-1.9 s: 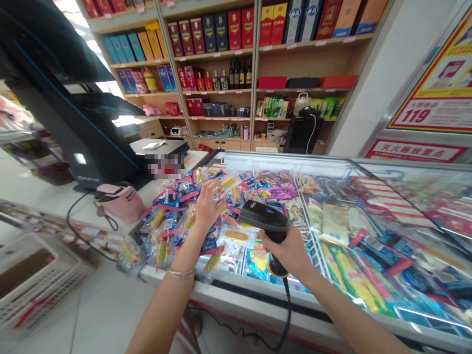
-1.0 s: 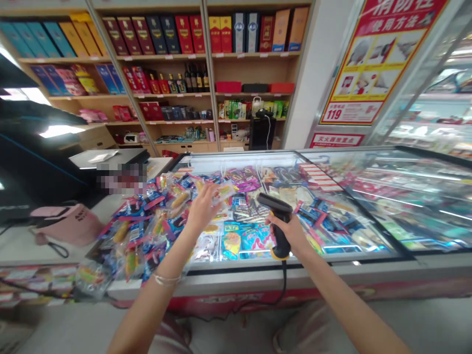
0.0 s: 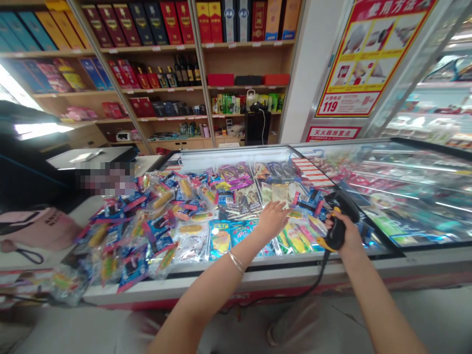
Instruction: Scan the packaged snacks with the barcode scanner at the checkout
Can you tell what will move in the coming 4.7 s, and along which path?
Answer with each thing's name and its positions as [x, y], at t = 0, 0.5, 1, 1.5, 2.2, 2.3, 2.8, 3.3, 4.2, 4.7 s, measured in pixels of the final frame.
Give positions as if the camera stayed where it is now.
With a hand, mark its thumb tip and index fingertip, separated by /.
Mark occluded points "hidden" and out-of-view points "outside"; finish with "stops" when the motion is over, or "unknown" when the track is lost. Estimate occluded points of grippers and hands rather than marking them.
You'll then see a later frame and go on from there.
black barcode scanner: [340, 218] [339, 217] [291, 199] [218, 210] stops
clear-wrapped yellow corn snack: hidden hidden hidden [148, 184] [169, 193] [172, 194] [175, 194] [177, 194] [180, 193] [181, 193]
left hand: [288, 218]/[292, 210] [289, 212]/[291, 200] [186, 175]/[187, 171] [163, 191]/[161, 193] [168, 182]/[172, 193] [176, 185]/[176, 195] [178, 188]/[177, 197] stops
right hand: [332, 212]/[333, 213] [333, 212]/[335, 213] [283, 195]/[287, 197] [208, 208]/[212, 210] [209, 209]/[211, 208] [208, 209]/[211, 208] [205, 211]/[213, 213] stops

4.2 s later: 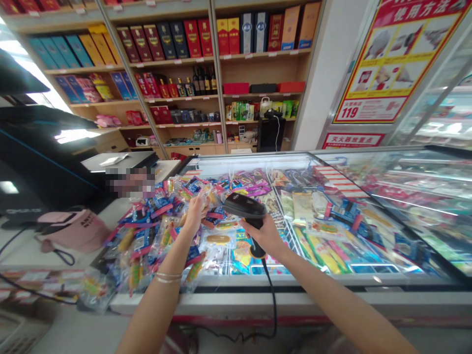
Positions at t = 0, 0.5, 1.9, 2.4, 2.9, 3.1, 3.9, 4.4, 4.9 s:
black barcode scanner: [251, 216] [251, 217] [398, 239] [393, 239] [398, 242] [387, 232] [248, 218] stops
clear-wrapped yellow corn snack: [204, 199] [205, 199] [316, 205] [322, 212] [317, 216] stops
clear-wrapped yellow corn snack: hidden hidden hidden hidden hidden hidden [209, 198] [205, 199] [198, 191]
left hand: [203, 190]/[204, 204] [203, 190]/[204, 204] [318, 205]/[307, 203] [327, 224]/[322, 211] [321, 209]/[312, 193] [285, 185]/[278, 170] [202, 205]/[214, 189] [206, 200]/[212, 193] [193, 189]/[192, 189]
right hand: [238, 223]/[244, 225] [239, 221]/[245, 224] [378, 227]/[384, 225] [377, 229]/[380, 228] [380, 230]/[385, 229] [366, 221]/[370, 218] [236, 216]/[241, 216] [238, 217]/[242, 218] [237, 220]/[244, 226]

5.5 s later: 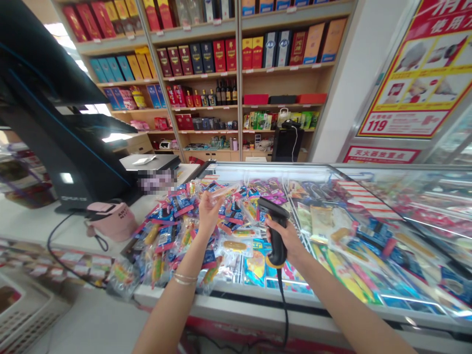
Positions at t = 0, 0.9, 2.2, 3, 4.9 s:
black barcode scanner: [276, 226] [277, 225] [277, 225] [277, 225] [345, 224]
clear-wrapped yellow corn snack: [223, 192] [228, 192] [227, 190] [226, 191] [257, 195]
left hand: [224, 197]/[215, 200] [227, 199]/[217, 202] [226, 198]/[215, 203] [226, 199]/[215, 203] [257, 200]/[246, 202]
right hand: [264, 220]/[266, 222] [266, 219]/[268, 219] [268, 218]/[269, 220] [268, 218]/[269, 219] [332, 219]/[333, 219]

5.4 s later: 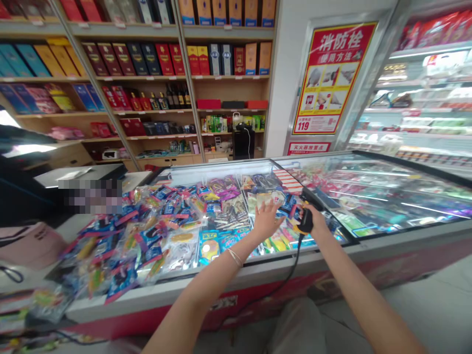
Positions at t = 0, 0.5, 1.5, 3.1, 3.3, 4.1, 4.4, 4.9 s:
black barcode scanner: [309, 209] [305, 201] [248, 189] [202, 216] stops
blue and pink snack packet: hidden hidden hidden [151, 195] [157, 198] [157, 201] stops
left hand: [283, 216]/[280, 205] [287, 206]/[285, 197] [186, 174]/[187, 167] [159, 198]/[157, 186] [166, 201]/[155, 190] [158, 204]/[155, 190] [161, 204]/[158, 189] [162, 203]/[159, 188]
right hand: [301, 203]/[303, 204] [298, 196]/[299, 196] [242, 187]/[243, 186] [195, 216]/[197, 219] [196, 216]/[197, 219] [194, 220]/[199, 221] stops

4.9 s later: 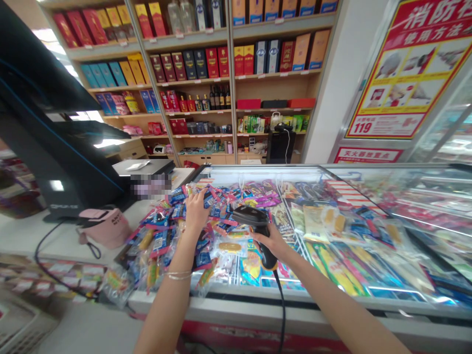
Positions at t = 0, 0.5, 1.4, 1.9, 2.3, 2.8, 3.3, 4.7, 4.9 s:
black barcode scanner: [258, 228] [256, 227] [258, 229] [258, 230] [261, 227] [335, 235] [401, 241] [347, 217] [304, 217]
blue and pink snack packet: [206, 201] [209, 199] [212, 201] [213, 202] [213, 200] [255, 201] [335, 215] hidden [336, 228]
left hand: [209, 204]/[207, 188] [208, 204]/[211, 188] [211, 205]/[212, 189] [210, 206]/[213, 190] [213, 203]/[211, 189] [256, 204]/[257, 191] [330, 223]/[339, 212] [261, 185]/[258, 181] [222, 188]/[218, 185]
right hand: [248, 234]/[251, 236] [249, 235]/[251, 236] [249, 235]/[255, 242] [249, 236]/[257, 245] [251, 231]/[252, 234] [326, 232]/[324, 234] [393, 234]/[386, 236] [340, 211]/[339, 216] [298, 210]/[298, 216]

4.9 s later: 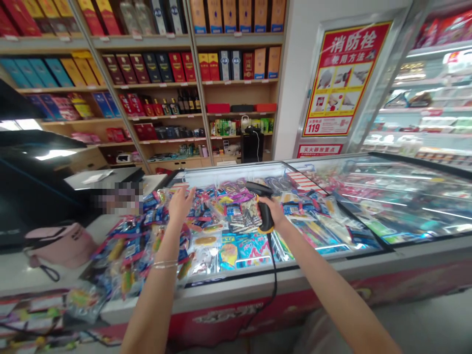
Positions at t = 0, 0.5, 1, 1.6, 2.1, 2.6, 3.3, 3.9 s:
black barcode scanner: [263, 202] [229, 214] [228, 217] [229, 219] [229, 217] [256, 204] [305, 205] [342, 206]
blue and pink snack packet: hidden [183, 198] [182, 199] [180, 198] [182, 197] [195, 195] [284, 203] [296, 204]
left hand: [194, 188]/[191, 186] [195, 208]/[191, 200] [186, 199]/[180, 189] [190, 199]/[173, 196] [190, 199]/[174, 196] [204, 198]/[186, 178] [285, 209]/[277, 191] [296, 212]/[292, 198]
right hand: [258, 197]/[259, 202] [224, 209]/[223, 213] [223, 213]/[222, 219] [222, 216]/[223, 224] [223, 216]/[223, 221] [251, 200]/[250, 204] unknown

